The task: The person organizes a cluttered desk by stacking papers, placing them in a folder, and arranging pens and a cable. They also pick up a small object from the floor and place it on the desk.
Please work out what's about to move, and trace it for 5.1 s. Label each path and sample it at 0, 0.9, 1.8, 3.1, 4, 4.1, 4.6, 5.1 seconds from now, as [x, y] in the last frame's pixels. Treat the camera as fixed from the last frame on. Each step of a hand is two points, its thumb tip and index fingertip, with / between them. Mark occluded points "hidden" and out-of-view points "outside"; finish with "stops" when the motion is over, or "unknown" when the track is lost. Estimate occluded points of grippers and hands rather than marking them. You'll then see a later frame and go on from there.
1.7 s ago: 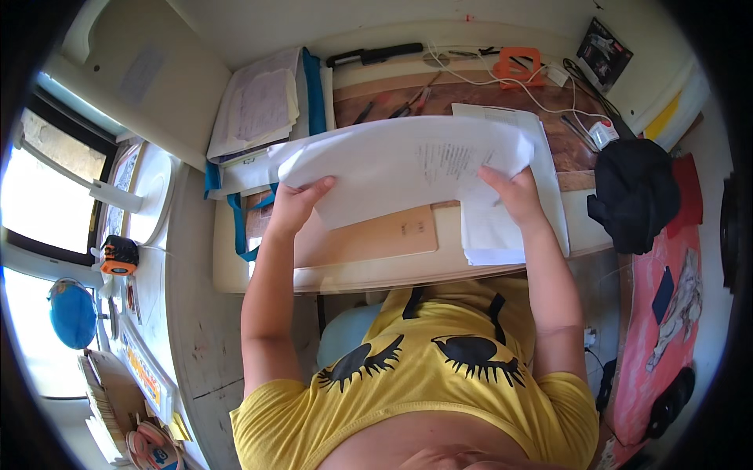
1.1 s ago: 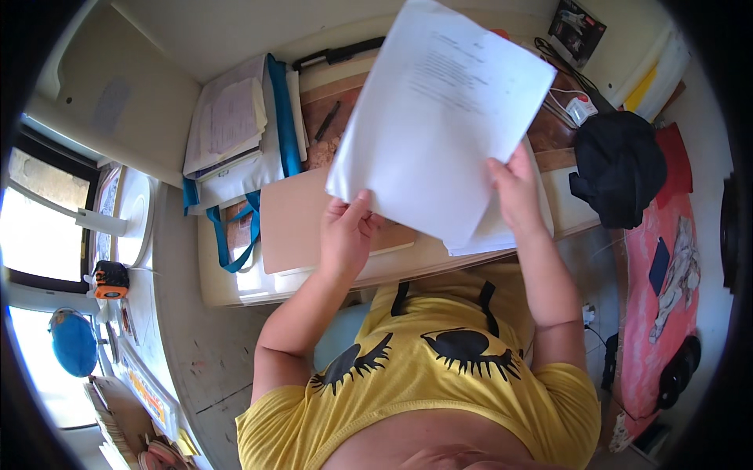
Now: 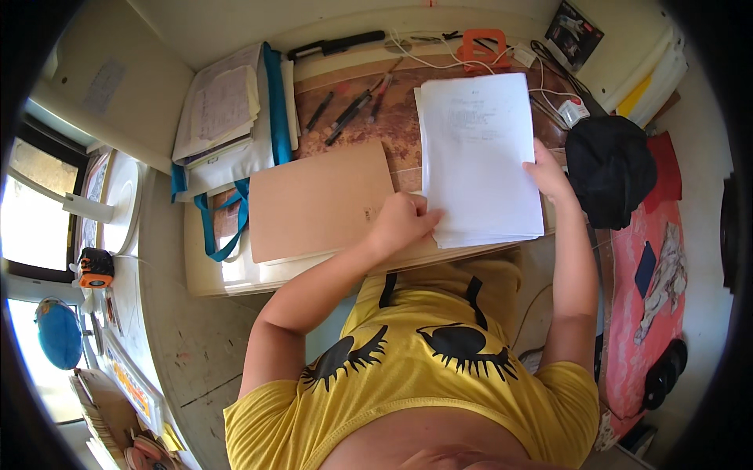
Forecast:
printed white sheets: [479, 155] [468, 155] [475, 165] [475, 165] [465, 152] [435, 120] [221, 110] [218, 107]
stack of white papers: [480, 168] [480, 168] [480, 168] [480, 168] [463, 156] [433, 123] [222, 113] [219, 110]
brown notebook: [321, 201] [321, 201] [321, 196] [476, 165] [474, 149] [445, 116] [220, 107] [219, 101]
left hand: [440, 214]/[425, 229] [438, 248]/[449, 220] [309, 169]/[316, 139] [437, 156]/[427, 143] [440, 185]/[439, 136] [401, 150]/[396, 111] [191, 138]/[188, 125] [262, 126]/[260, 101]
right hand: [523, 165]/[518, 140] [451, 189]/[449, 158] [447, 191]/[450, 165] [508, 191]/[522, 166] [508, 186]/[517, 163] [519, 184]/[526, 164] [491, 188]/[497, 166] [493, 186]/[497, 165]

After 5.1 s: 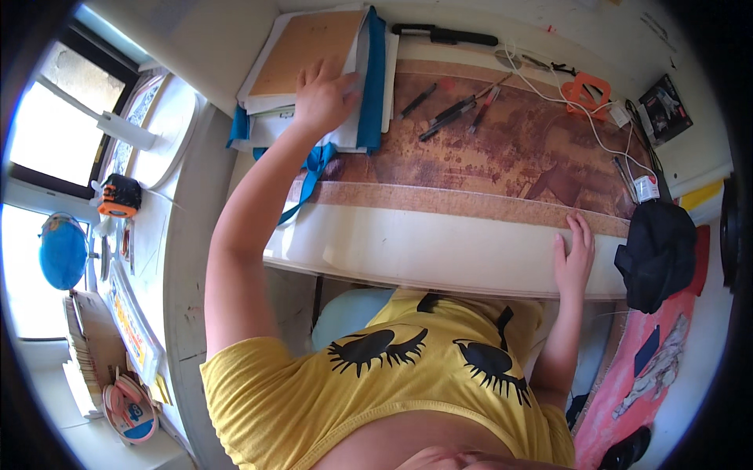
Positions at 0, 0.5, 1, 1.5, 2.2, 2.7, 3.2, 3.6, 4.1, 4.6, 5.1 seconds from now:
slim black pen: [418, 99] [418, 99] [456, 78] [488, 63] [447, 98] [449, 82] [461, 90] [453, 83] [452, 91] [441, 86] [428, 91]
black gel pen: [447, 117] [447, 117] [457, 97] [491, 65] [452, 102] [452, 81] [465, 89] [466, 107] [457, 108] [448, 110] [448, 110]
red and black pen: [484, 110] [484, 110] [489, 102] [498, 104] [499, 102] [496, 104] [474, 109] stops
natural wood pencil: [482, 93] [482, 93] [487, 88] [505, 79] [515, 111] [516, 136] [516, 136] [494, 120] [476, 120] [465, 117] [465, 117]
left hand: [351, 94]/[357, 67] [430, 140]/[427, 105] [439, 104]/[434, 98] [480, 79]/[464, 73] [428, 97]/[438, 87] [439, 99]/[434, 97] [465, 111]/[459, 124] [461, 103]/[453, 116] [452, 106]/[448, 91] [431, 96]/[431, 99] [423, 94]/[428, 101]
right hand: [562, 237]/[572, 218] [496, 161]/[500, 136] [471, 125]/[478, 111] [491, 125]/[494, 120] [496, 122]/[502, 113] [502, 124]/[505, 114] [471, 131]/[473, 121] [468, 126]/[480, 116] stops

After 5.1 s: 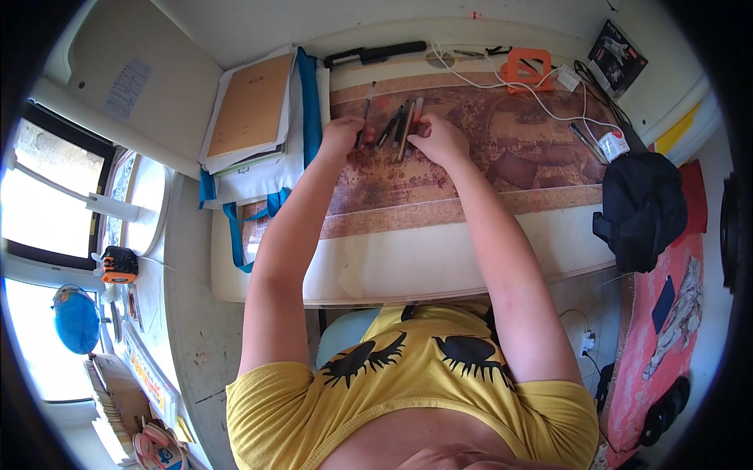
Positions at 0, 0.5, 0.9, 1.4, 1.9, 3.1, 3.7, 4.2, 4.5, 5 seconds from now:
slim black pen: [365, 115] [377, 122] [388, 128] stops
black gel pen: [389, 127] [406, 108] [398, 125] stops
natural wood pencil: [406, 130] [410, 113] [404, 129] stops
black fabric bag: [641, 209] [641, 209] [641, 209] [646, 202] [685, 223] [673, 189] [671, 191] [637, 187] [621, 183] [619, 188]
white charging cable: [521, 87] [521, 87] [521, 87] [521, 87] [521, 87] [521, 87] [555, 117] [484, 29] [431, 34] [320, 120]
left hand: [362, 119]/[368, 124] [418, 136]/[405, 130] [439, 195]/[446, 167] [443, 220]/[454, 196] [443, 218]/[454, 196] [520, 226]/[539, 209] [614, 188]/[612, 180] outside [358, 2]/[375, 10] [121, 202]/[143, 208]
right hand: [412, 138]/[423, 125] [421, 133]/[420, 123] [445, 168]/[445, 134] [621, 253]/[645, 221] [703, 255]/[706, 245] [700, 205]/[692, 180] [699, 209]/[692, 187] [645, 189]/[642, 179] [595, 182]/[636, 138] [427, 167]/[417, 137]

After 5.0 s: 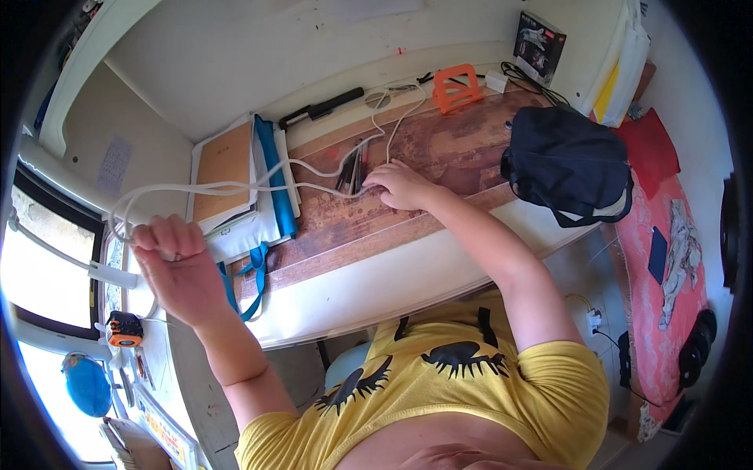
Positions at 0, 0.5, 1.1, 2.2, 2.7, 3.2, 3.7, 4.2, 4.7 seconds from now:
white charging cable: [282, 179] [269, 199] [450, 148] [537, 262] [539, 247] [539, 244] [541, 239] [565, 242] [534, 241]
orange plastic stand: [456, 88] [456, 88] [456, 88] [456, 88] [454, 88] [511, 98] stops
black drawing compass: [425, 78] [425, 78] [425, 78] [425, 78] [425, 78] [425, 78] [447, 77] [481, 125] [490, 171]
left hand: [137, 249]/[154, 254] [131, 306]/[152, 315] [296, 266]/[304, 277] [451, 140]/[443, 127] [438, 95]/[430, 94] [496, 103]/[491, 102] [426, 90]/[423, 87] [442, 134]/[440, 122] [448, 171]/[451, 155]
right hand: [381, 200]/[367, 175] [336, 160]/[337, 159] outside [549, 221]/[541, 217] [547, 221]/[545, 215] [549, 225]/[546, 218] [547, 227]/[544, 220] [563, 199]/[550, 195] [513, 181]/[495, 189]

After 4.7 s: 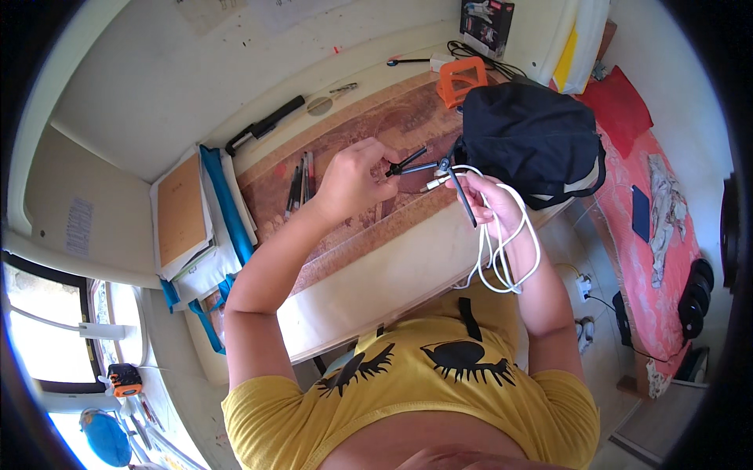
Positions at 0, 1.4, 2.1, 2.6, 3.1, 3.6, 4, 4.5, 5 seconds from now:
natural wood pencil: [304, 183] [304, 183] [304, 183] [304, 183] [304, 183] [304, 183] [304, 183] [303, 183] [296, 218]
white charging cable: [500, 235] [442, 217] [444, 213] [441, 213] [444, 213] [445, 214] [411, 256] [381, 251] [390, 243]
black drawing compass: [438, 172] [368, 152] stops
black pencil: [413, 61] [413, 61] [389, 70] [338, 158] stops
left hand: [393, 177]/[394, 160] [358, 142]/[346, 144] [379, 85]/[373, 83] [360, 112]/[348, 111] [398, 60]/[395, 59] [387, 105]/[386, 102] [356, 220]/[351, 218] [307, 211]/[298, 211] [269, 245]/[269, 242]
right hand: [468, 175]/[450, 186] [430, 179]/[428, 175] [432, 182]/[432, 178] [431, 181]/[431, 177] [434, 191]/[430, 183] [433, 176]/[430, 175] [382, 214]/[376, 215] [352, 201]/[344, 193] [373, 188]/[369, 183]

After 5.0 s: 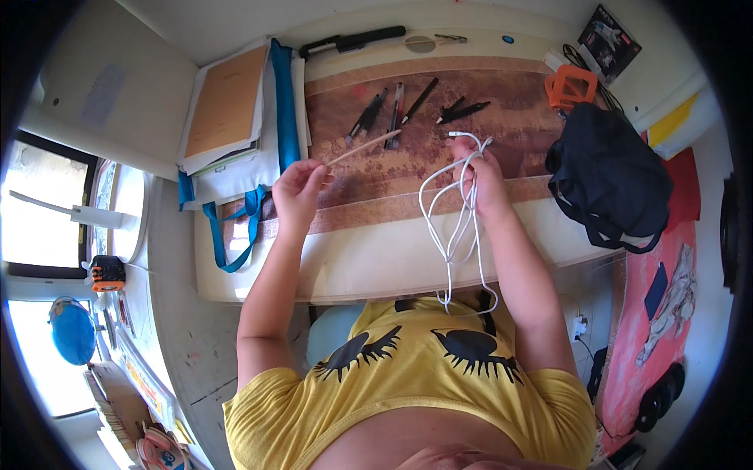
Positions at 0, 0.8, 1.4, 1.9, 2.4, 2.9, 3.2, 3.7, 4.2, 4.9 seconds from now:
red and black pen: [395, 115] [395, 115] [395, 115] [395, 115] [395, 115] [395, 115] [395, 115] [395, 115] [395, 115] [396, 92]
natural wood pencil: [362, 148] [385, 167] [392, 173] [392, 174] [395, 174] [405, 174] [404, 176] [372, 127] [374, 110] [379, 112]
white charging cable: [456, 214] [448, 218] [444, 221] [444, 224] [444, 227] [446, 224] [444, 225] [449, 223] stops
black drawing compass: [461, 112] [461, 112] [461, 112] [461, 112] [461, 112] [461, 112] [461, 112] [461, 112] [461, 112] [442, 98]
left hand: [322, 168]/[323, 164] [336, 176]/[342, 171] [348, 179]/[353, 175] [350, 180]/[355, 176] [354, 182]/[358, 177] [370, 193]/[373, 186] [372, 194]/[374, 187] [353, 165]/[354, 164] [379, 141]/[371, 134] [435, 112]/[417, 94]
right hand: [462, 150]/[457, 143] [447, 161]/[441, 151] [433, 172]/[429, 162] [432, 171]/[429, 163] [432, 168]/[429, 164] [438, 164]/[435, 156] [435, 164]/[433, 158] [446, 152]/[441, 142] [446, 150]/[436, 149] [446, 147]/[440, 165]

